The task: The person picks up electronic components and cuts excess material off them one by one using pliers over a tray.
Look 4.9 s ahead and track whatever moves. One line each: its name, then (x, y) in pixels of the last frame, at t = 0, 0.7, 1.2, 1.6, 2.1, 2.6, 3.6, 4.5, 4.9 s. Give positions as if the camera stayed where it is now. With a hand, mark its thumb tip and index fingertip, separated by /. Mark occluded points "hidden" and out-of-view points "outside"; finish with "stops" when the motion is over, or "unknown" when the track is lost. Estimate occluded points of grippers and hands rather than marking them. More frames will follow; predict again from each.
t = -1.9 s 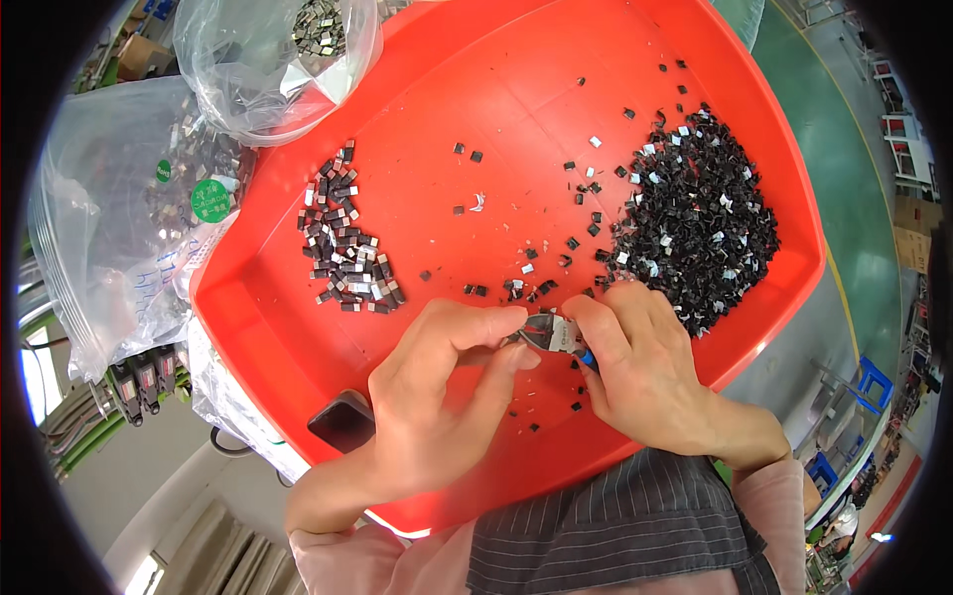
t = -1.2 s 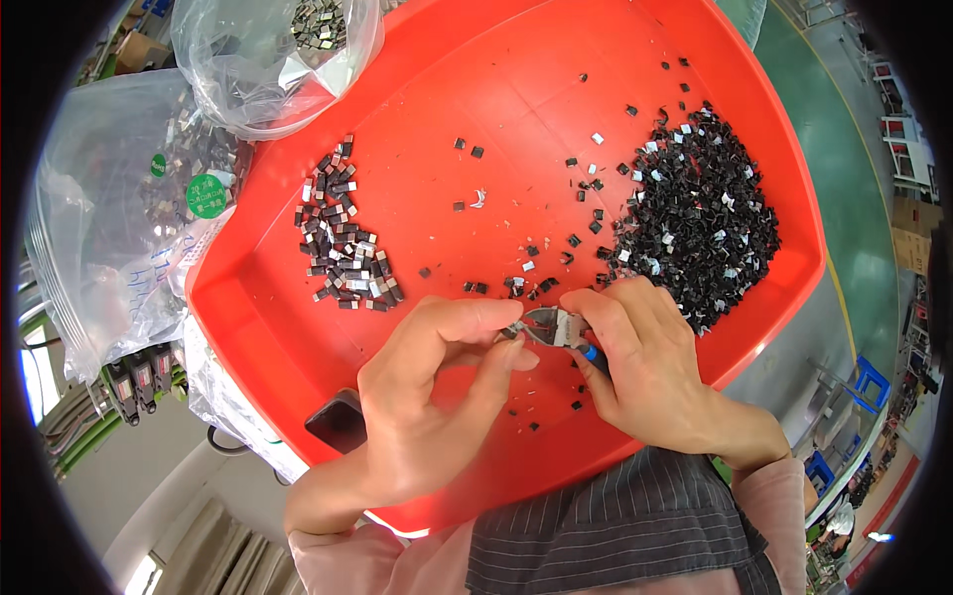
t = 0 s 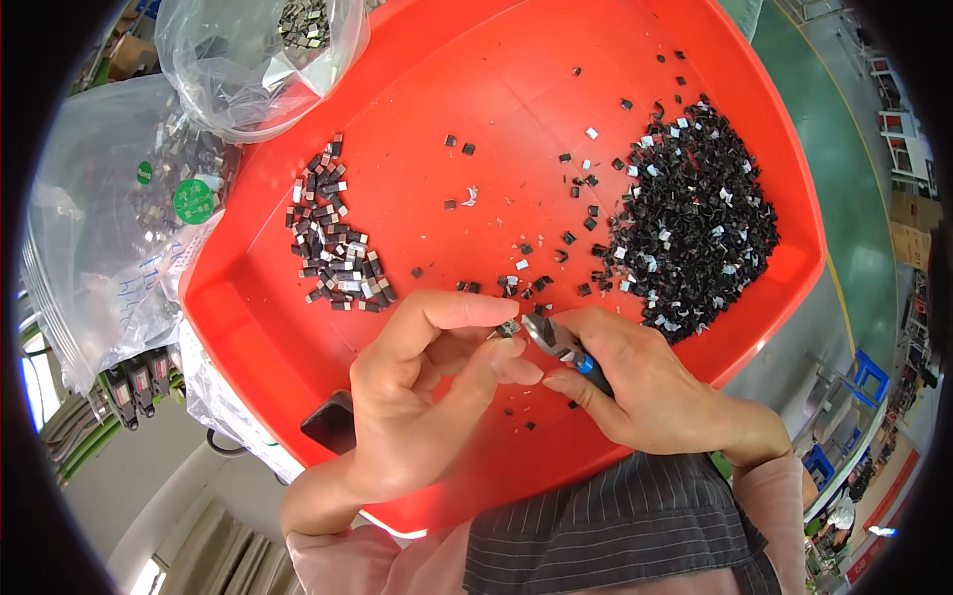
blue-handled cutting pliers: (570, 351) (575, 340) (574, 344) (577, 353) (585, 337) (582, 332) (593, 332) (572, 342) (577, 341)
right hand: (553, 382)/(562, 338) (573, 362)/(568, 308) (583, 363)/(570, 322) (562, 381)/(563, 339) (610, 342)/(581, 291) (618, 330)/(598, 290) (613, 353)/(602, 317) (593, 349)/(581, 302) (606, 351)/(588, 304)

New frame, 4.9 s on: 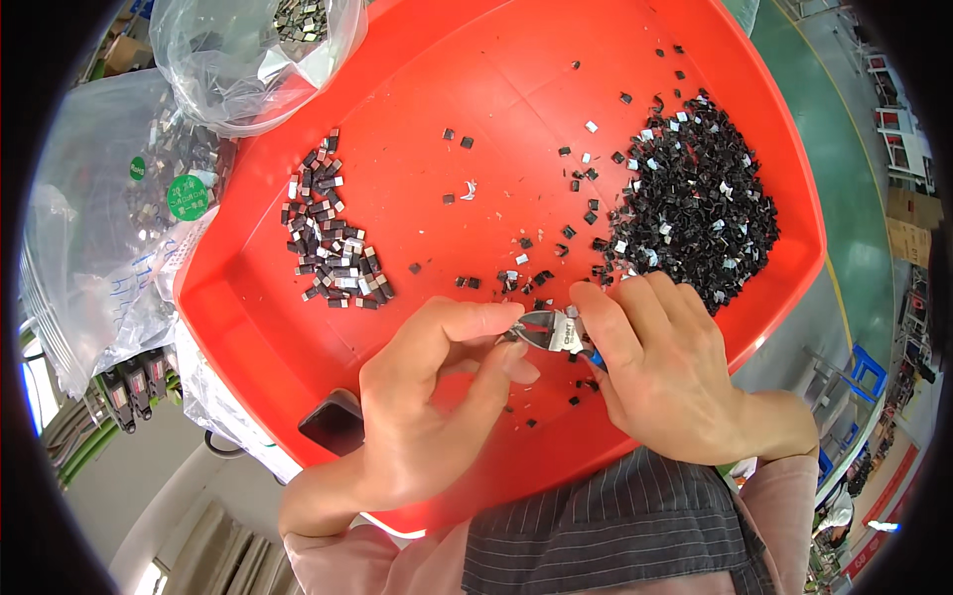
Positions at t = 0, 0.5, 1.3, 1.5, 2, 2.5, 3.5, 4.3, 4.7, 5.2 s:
blue-handled cutting pliers: (578, 336) (576, 341) (581, 341) (583, 351) (589, 346) (587, 360) (586, 364) (589, 344) (587, 362) (611, 341)
small metal connector: (511, 335) (516, 338) (518, 339) (524, 341) stops
left hand: (504, 354)/(508, 315) (506, 349)/(516, 315) (510, 352)/(519, 316) (516, 352)/(525, 320) (516, 359)/(519, 319) (514, 364)/(518, 321) (516, 362)/(519, 323) (515, 363)/(527, 318) (513, 358)/(534, 317) (509, 358)/(515, 323)
right hand: (607, 346)/(589, 299) (607, 355)/(597, 309) (609, 353)/(605, 311) (599, 375)/(603, 341) (617, 358)/(607, 323) (598, 383)/(604, 353) (606, 388)/(600, 356) (617, 349)/(606, 310) (596, 383)/(596, 341) (640, 349)/(615, 310)

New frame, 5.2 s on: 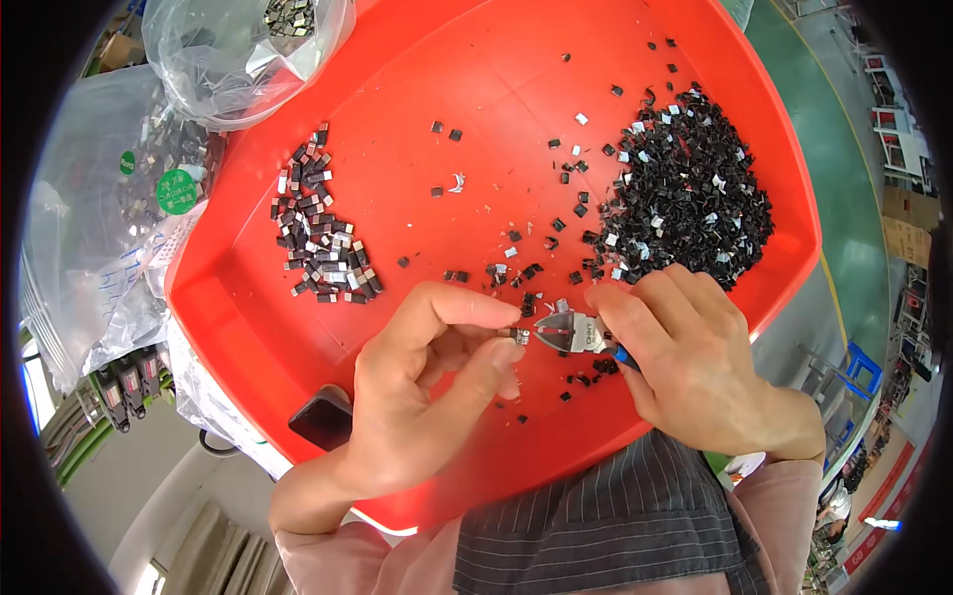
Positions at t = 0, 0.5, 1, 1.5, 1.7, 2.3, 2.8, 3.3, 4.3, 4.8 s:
blue-handled cutting pliers: (602, 336) (593, 348) (591, 361) (592, 351) (588, 348) (587, 355) (584, 358) (586, 351) (550, 362) (550, 363)
left hand: (498, 353)/(503, 317) (497, 358)/(511, 330) (500, 357)/(516, 340) (502, 357)/(512, 334) (500, 363)/(510, 336) (500, 362)/(512, 342) (496, 358)/(510, 339) (496, 352)/(511, 332) (469, 331)/(469, 317) (483, 348)/(486, 326)
right hand: (632, 344)/(605, 305) (629, 348)/(610, 311) (619, 376)/(603, 346) (625, 349)/(608, 318) (625, 346)/(611, 315) (623, 356)/(611, 318) (615, 365)/(601, 327) (620, 352)/(608, 317) (526, 407)/(521, 357) (526, 406)/(538, 362)

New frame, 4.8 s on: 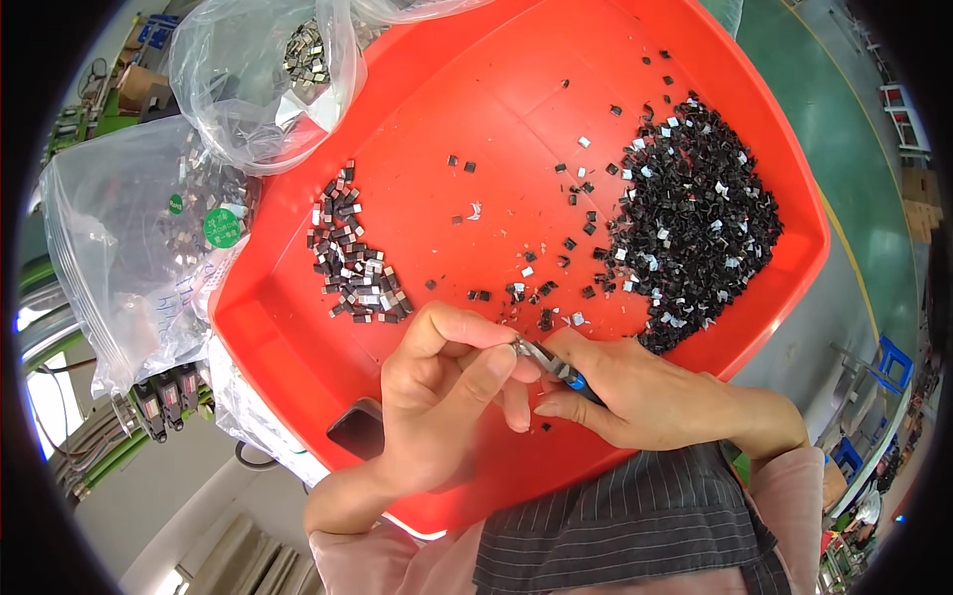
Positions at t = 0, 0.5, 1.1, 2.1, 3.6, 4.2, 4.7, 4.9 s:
blue-handled cutting pliers: (564, 372) (573, 375) (572, 385) (580, 384) (585, 356) (580, 340) (580, 347) (579, 352)
small metal connector: (518, 347) (523, 353) (524, 364) (533, 373) (511, 324) (517, 342) (520, 350) (518, 355)
left hand: (497, 357)/(499, 338) (515, 364)/(512, 343) (528, 381)/(510, 360) (516, 355)/(543, 317) (500, 344)/(520, 293) (522, 354)/(518, 302) (518, 357)/(519, 313) (517, 362)/(526, 316)
right hand: (542, 411)/(554, 371) (551, 416)/(556, 383) (551, 418)/(560, 382) (554, 414)/(563, 374) (588, 361)/(562, 317) (593, 341)/(569, 296) (595, 341)/(575, 309) (592, 348)/(581, 327)

